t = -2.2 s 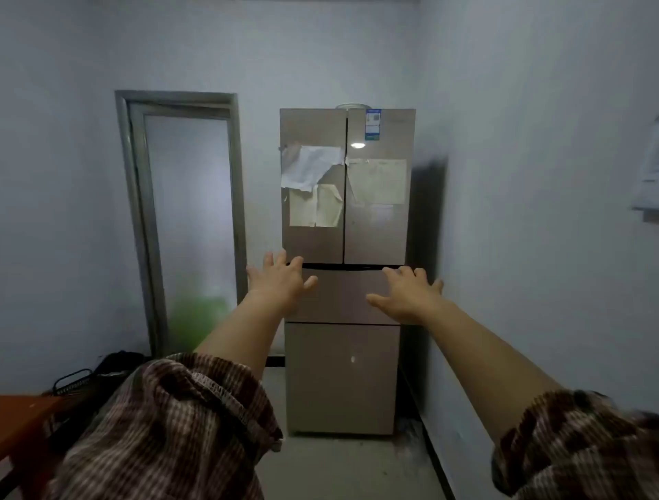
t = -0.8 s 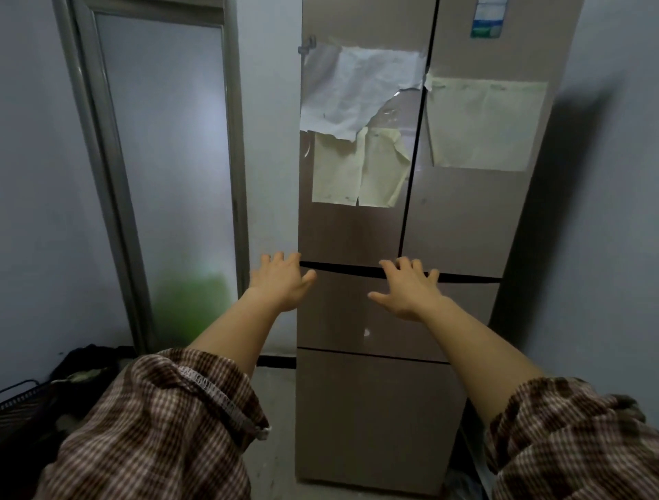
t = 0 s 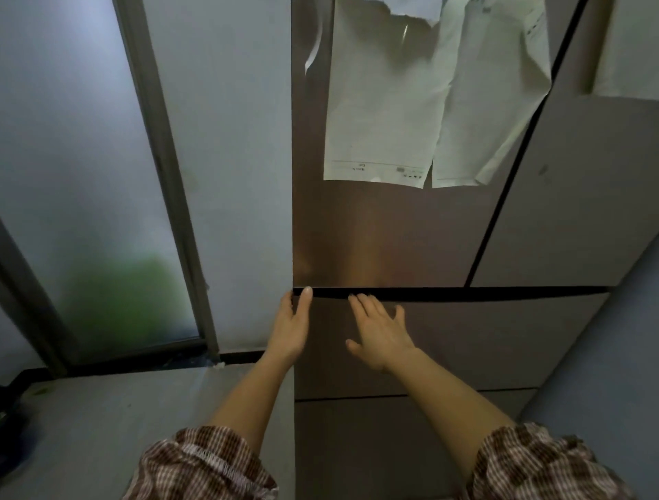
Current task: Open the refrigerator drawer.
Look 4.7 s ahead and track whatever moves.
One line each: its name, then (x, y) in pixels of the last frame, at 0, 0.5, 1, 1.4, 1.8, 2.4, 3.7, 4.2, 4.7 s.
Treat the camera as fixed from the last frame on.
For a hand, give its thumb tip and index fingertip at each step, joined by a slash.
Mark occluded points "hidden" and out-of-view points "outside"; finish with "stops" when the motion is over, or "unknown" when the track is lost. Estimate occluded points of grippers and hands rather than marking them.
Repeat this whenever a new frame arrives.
brown refrigerator door with white lining: (432, 345) (444, 365) (520, 484) outside outside outside (645, 374) stops
clear plastic refrigerator drawer: hidden hidden (410, 327) (410, 327) (410, 327) (410, 327) (410, 327) (409, 325) (429, 356)
left hand: (309, 283)/(297, 286) (310, 322)/(302, 350) outside outside outside outside (369, 300)/(379, 301) (375, 308)/(382, 305) (378, 341)/(393, 350)
right hand: (346, 337)/(352, 289) (357, 349)/(362, 328) (605, 474)/(609, 469) outside outside outside (442, 304)/(430, 308) (441, 299)/(434, 299) (466, 336)/(457, 341)

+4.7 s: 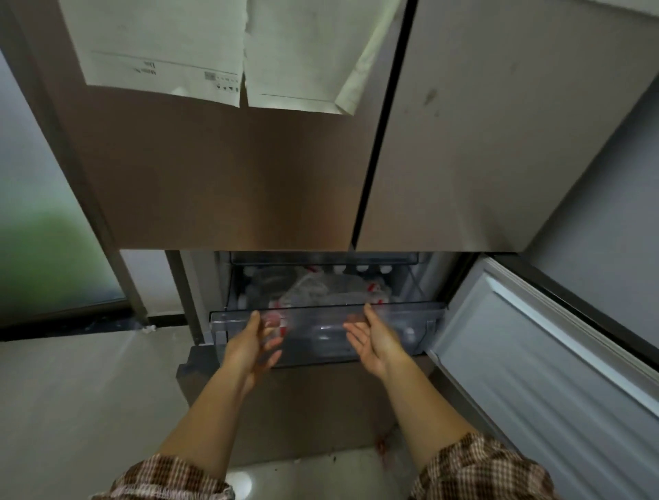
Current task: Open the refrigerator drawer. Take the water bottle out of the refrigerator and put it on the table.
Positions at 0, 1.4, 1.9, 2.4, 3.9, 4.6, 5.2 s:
clear plastic refrigerator drawer: (324, 328) (337, 364) (332, 359) stops
water bottle with red label: hidden (303, 338) (303, 338) (301, 340) (227, 332) hidden hidden
water bottle with red label: hidden (361, 315) (361, 315) (357, 320) (345, 313) outside hidden
left hand: (258, 313)/(279, 323) (263, 349)/(271, 368) (298, 327)/(289, 332) (281, 360)/(274, 352) (249, 291)/(230, 291) unknown
right hand: (361, 308)/(356, 312) (373, 343)/(367, 354) (401, 309)/(401, 318) (397, 338)/(393, 321) (331, 290)/(341, 276) unknown

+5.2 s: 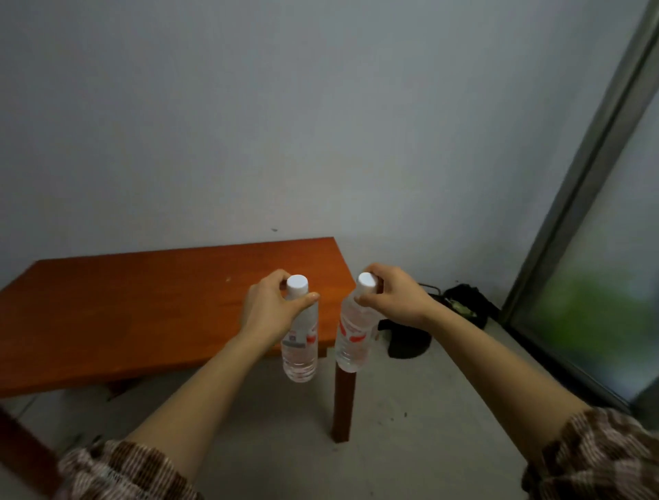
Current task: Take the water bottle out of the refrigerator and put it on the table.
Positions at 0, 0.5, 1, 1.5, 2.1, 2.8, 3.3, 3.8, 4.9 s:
water bottle with red label: (300, 330) (197, 257) (164, 227) (168, 222) (173, 224) stops
water bottle with red label: (356, 324) (240, 257) (193, 228) stops
left hand: (319, 296)/(300, 284) (207, 230)/(190, 227) (165, 206)/(158, 207) (166, 204)/(164, 208) (169, 206)/(169, 207) (200, 211)/(202, 206) (321, 269)/(330, 265) (615, 460)/(624, 445) unknown
right hand: (356, 296)/(361, 288) (231, 233)/(231, 227) (184, 207)/(187, 203) (183, 207)/(182, 202) (184, 208)/(193, 202) (211, 210)/(221, 203) (334, 287)/(357, 275) outside unknown

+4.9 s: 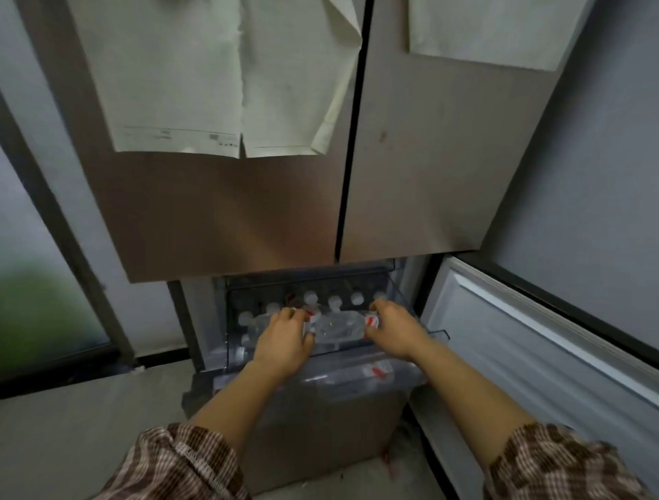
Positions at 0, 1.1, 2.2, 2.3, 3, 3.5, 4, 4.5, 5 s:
water bottle with red label: (263, 328) (298, 325) outside outside hidden hidden hidden hidden hidden
water bottle with red label: (342, 327) (347, 330) outside outside hidden hidden hidden hidden hidden
left hand: (311, 329)/(307, 314) (312, 331)/(298, 315) outside unknown
right hand: (366, 326)/(373, 306) (373, 327)/(358, 302) outside/(43, 466) outside unknown

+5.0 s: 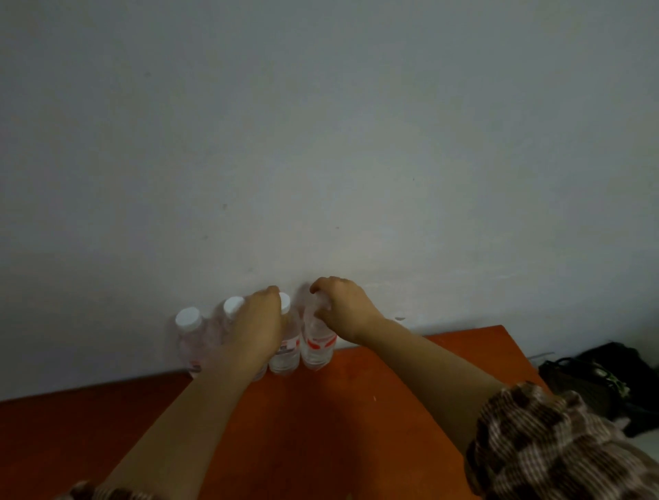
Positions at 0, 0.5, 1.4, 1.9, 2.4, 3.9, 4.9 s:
left hand: (281, 304)/(277, 299) (295, 319)/(289, 300) unknown
right hand: (320, 307)/(313, 283) (337, 327)/(341, 295) unknown

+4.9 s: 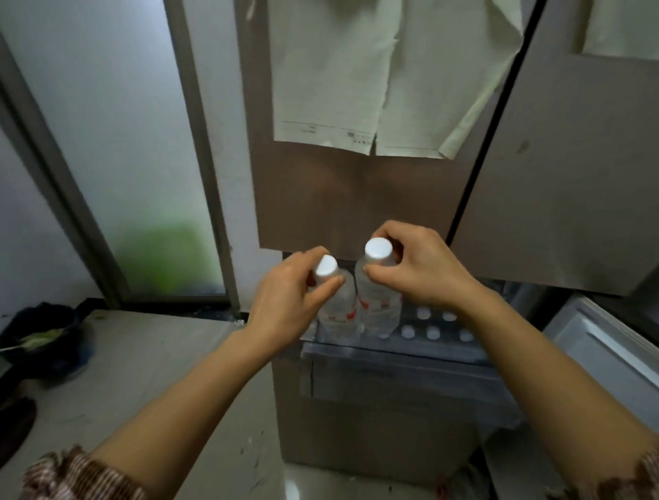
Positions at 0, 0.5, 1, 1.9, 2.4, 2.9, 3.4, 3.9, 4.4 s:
water bottle with red label: (335, 301) outside hidden hidden hidden hidden hidden hidden hidden
water bottle with red label: (379, 290) (10, 484) outside hidden hidden hidden hidden hidden hidden
left hand: (345, 276)/(336, 270) outside unknown
right hand: (367, 267)/(370, 253) outside unknown

